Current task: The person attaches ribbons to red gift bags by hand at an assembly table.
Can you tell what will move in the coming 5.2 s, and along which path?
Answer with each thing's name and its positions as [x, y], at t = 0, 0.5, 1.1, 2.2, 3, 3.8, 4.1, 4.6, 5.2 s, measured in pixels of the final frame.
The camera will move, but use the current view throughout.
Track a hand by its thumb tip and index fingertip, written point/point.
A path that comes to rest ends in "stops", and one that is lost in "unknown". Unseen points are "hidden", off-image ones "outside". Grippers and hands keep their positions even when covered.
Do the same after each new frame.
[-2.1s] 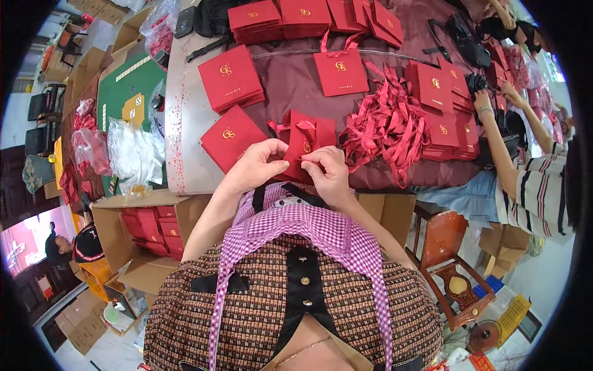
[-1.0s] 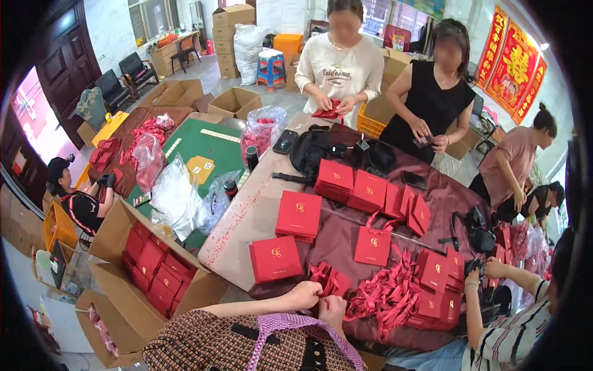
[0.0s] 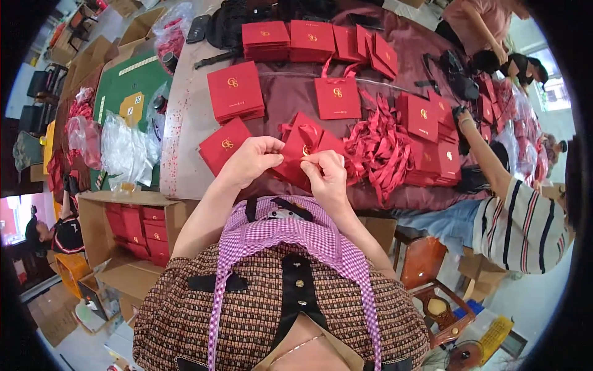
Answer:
red gift bag with gold logo: [304, 148] [301, 154] [301, 154] [305, 160] [310, 171] [301, 179] [293, 152] [290, 160] [288, 160]
red satin ribbon: [307, 135] [304, 140] [305, 142] [301, 148] [283, 156] [299, 150] hidden hidden hidden
left hand: [280, 159]/[288, 150] [276, 168]/[283, 161] [282, 171]/[285, 166] [293, 180]/[295, 176] [263, 141]/[269, 140] [289, 156]/[301, 142] [265, 146]/[264, 142] [270, 150]/[270, 137] [269, 151]/[271, 138]
right hand: [304, 164]/[307, 162] [301, 170]/[303, 167] [296, 172]/[301, 171] [298, 184]/[305, 183] [324, 183]/[320, 179] [310, 154]/[307, 152] [328, 170]/[326, 162] [332, 176]/[334, 174] [331, 183]/[335, 177]

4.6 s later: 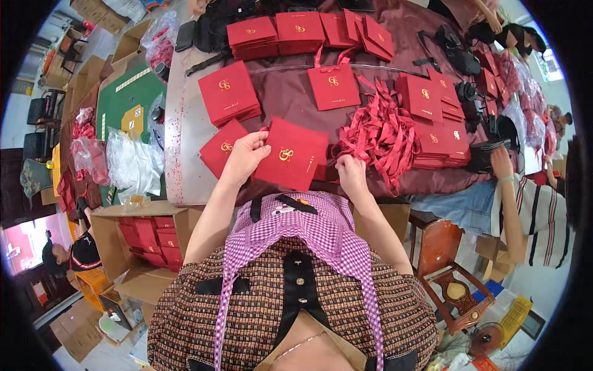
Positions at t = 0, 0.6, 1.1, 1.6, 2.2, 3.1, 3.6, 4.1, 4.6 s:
red gift bag with gold logo: [291, 155] [289, 156] [292, 157] [293, 163] stops
red satin ribbon: hidden hidden [346, 153] [332, 143] [338, 140] [340, 140] [343, 141] [343, 139] [328, 139]
left hand: [270, 148]/[269, 134] [268, 148]/[269, 136] [272, 149]/[273, 136] [278, 152]/[277, 138] [282, 158]/[284, 141] [281, 152]/[282, 139] [283, 155]/[285, 140] [284, 156]/[289, 138] [281, 153]/[287, 144]
right hand: [337, 167]/[339, 164] [337, 174]/[340, 168] [344, 160]/[344, 159] [300, 147]/[298, 141] [298, 149]/[302, 145] [304, 148]/[306, 142] [300, 149]/[303, 145] [300, 148]/[304, 147] [298, 152]/[303, 152]

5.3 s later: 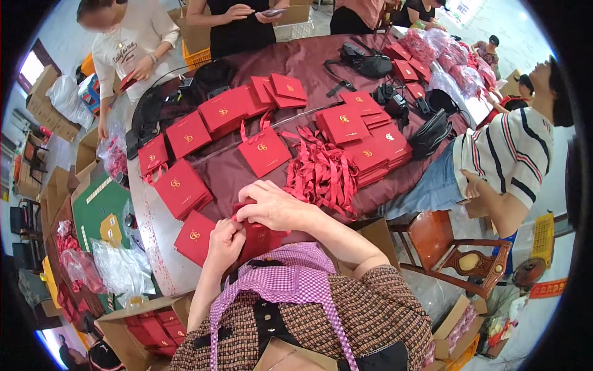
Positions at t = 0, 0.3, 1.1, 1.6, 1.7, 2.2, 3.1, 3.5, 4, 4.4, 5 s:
red gift bag with gold logo: [252, 237] [261, 235] [259, 234] [257, 233] [259, 231] [261, 221] [243, 217] [249, 214] [252, 216] [256, 212] [253, 207]
red satin ribbon: [245, 210] [233, 215] [239, 210] [230, 212] [228, 208] [253, 206] [252, 204] [251, 203] [254, 201] [251, 201] [246, 196]
left hand: [242, 230]/[240, 228] [213, 214]/[217, 216] [230, 209]/[230, 208] [217, 203]/[218, 190] [198, 195]/[196, 188] [239, 227]/[238, 226] [229, 224]/[226, 224] [233, 223]/[232, 222] [243, 221]/[241, 222] [234, 220]/[237, 217] [234, 223]/[237, 217]
right hand: [253, 220]/[243, 216] [265, 216]/[262, 214] [257, 211]/[253, 208] [253, 207]/[248, 205] [254, 205]/[249, 202] [258, 189]/[252, 183] [289, 203]/[284, 199] [289, 201]/[283, 199] [274, 213]/[270, 207] [262, 224]/[262, 219] [251, 225]/[253, 219]

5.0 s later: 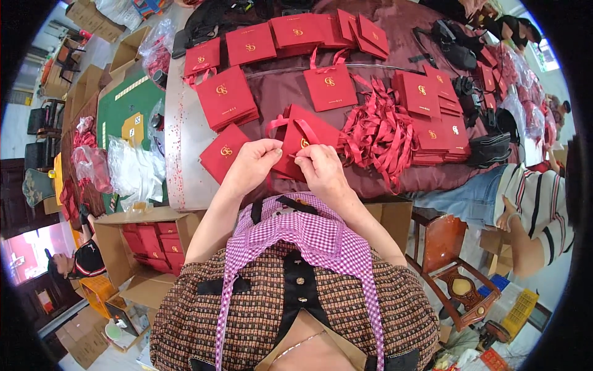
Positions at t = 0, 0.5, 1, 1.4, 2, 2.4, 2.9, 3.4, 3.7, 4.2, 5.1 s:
red gift bag with gold logo: [307, 142] [306, 141] [300, 138] [297, 138] [306, 141] [303, 170] [305, 179] [313, 168] [302, 163] [339, 70] [328, 94]
red satin ribbon: [304, 128] [304, 128] [289, 123] [285, 127] [294, 130] [289, 141] [288, 168] [285, 134] [283, 135] [312, 50] [316, 66]
left hand: [279, 153]/[284, 147] [281, 155]/[282, 148] [289, 163]/[294, 154] [288, 162]/[292, 153] [291, 163]/[294, 157] [294, 177]/[296, 171] [265, 153]/[270, 154] [281, 153]/[291, 152] [283, 138]/[290, 141] [234, 126]/[245, 127] [295, 152]/[281, 142]
right hand: [299, 161]/[303, 156] [298, 160]/[303, 156] [302, 161]/[310, 158] [298, 160]/[306, 159] [302, 165]/[306, 166] [311, 170]/[302, 158] [318, 179]/[317, 176] [320, 150]/[321, 146] [314, 181]/[303, 141] [353, 96]/[337, 72] [328, 170]/[333, 164]

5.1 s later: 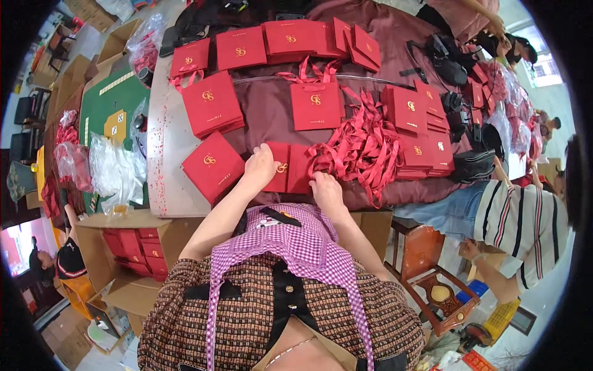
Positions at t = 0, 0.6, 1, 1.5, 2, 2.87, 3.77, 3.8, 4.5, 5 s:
red gift bag with gold logo: [286, 169] [289, 171] [293, 170] [286, 164] [245, 156] [250, 171] [262, 182] [263, 183] [269, 188] [268, 189]
red satin ribbon: [319, 161] [307, 132] [309, 150] [308, 147] [304, 162] [299, 167] [313, 163] [313, 163] [316, 158] [311, 155]
left hand: [278, 163]/[264, 152] [275, 165]/[261, 153] [269, 155]/[259, 147] [259, 147]/[251, 145] [221, 141]/[217, 136] [235, 159]/[233, 149] [253, 164]/[252, 152] [253, 165]/[252, 152] [254, 165]/[255, 154] [255, 168]/[257, 157]
right hand: [310, 182]/[316, 177] [322, 148]/[314, 140] [316, 160]/[315, 156] [317, 144]/[312, 141] [317, 168]/[316, 165] [291, 143]/[287, 140] [266, 160]/[272, 157] [266, 160]/[272, 158] [276, 164]/[278, 161] [272, 165]/[277, 162]

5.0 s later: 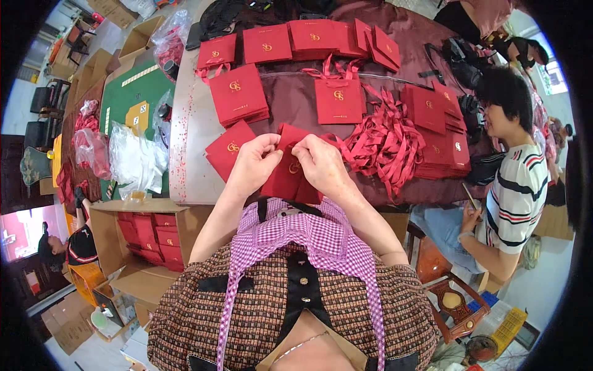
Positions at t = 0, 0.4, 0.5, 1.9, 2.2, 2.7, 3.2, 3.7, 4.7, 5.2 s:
red satin ribbon: [335, 143] [334, 141] [334, 141] [333, 141] [333, 140] [334, 140] [333, 141] [317, 145] [330, 139] [329, 138]
left hand: [280, 153]/[283, 142] [281, 156]/[283, 144] [282, 157]/[284, 144] [284, 158]/[287, 156] [286, 159]/[289, 154] [288, 159]/[288, 153] [290, 159]/[292, 153] [285, 154]/[289, 152] [290, 157]/[291, 154] [293, 160]/[296, 151]
right hand: [297, 151]/[302, 149] [296, 151]/[304, 149] [297, 151]/[305, 149] [305, 159]/[307, 158] [304, 160]/[306, 159] [301, 161]/[307, 160] [303, 158]/[309, 161] [317, 149]/[319, 147] [305, 163]/[310, 161] [304, 163]/[309, 161]

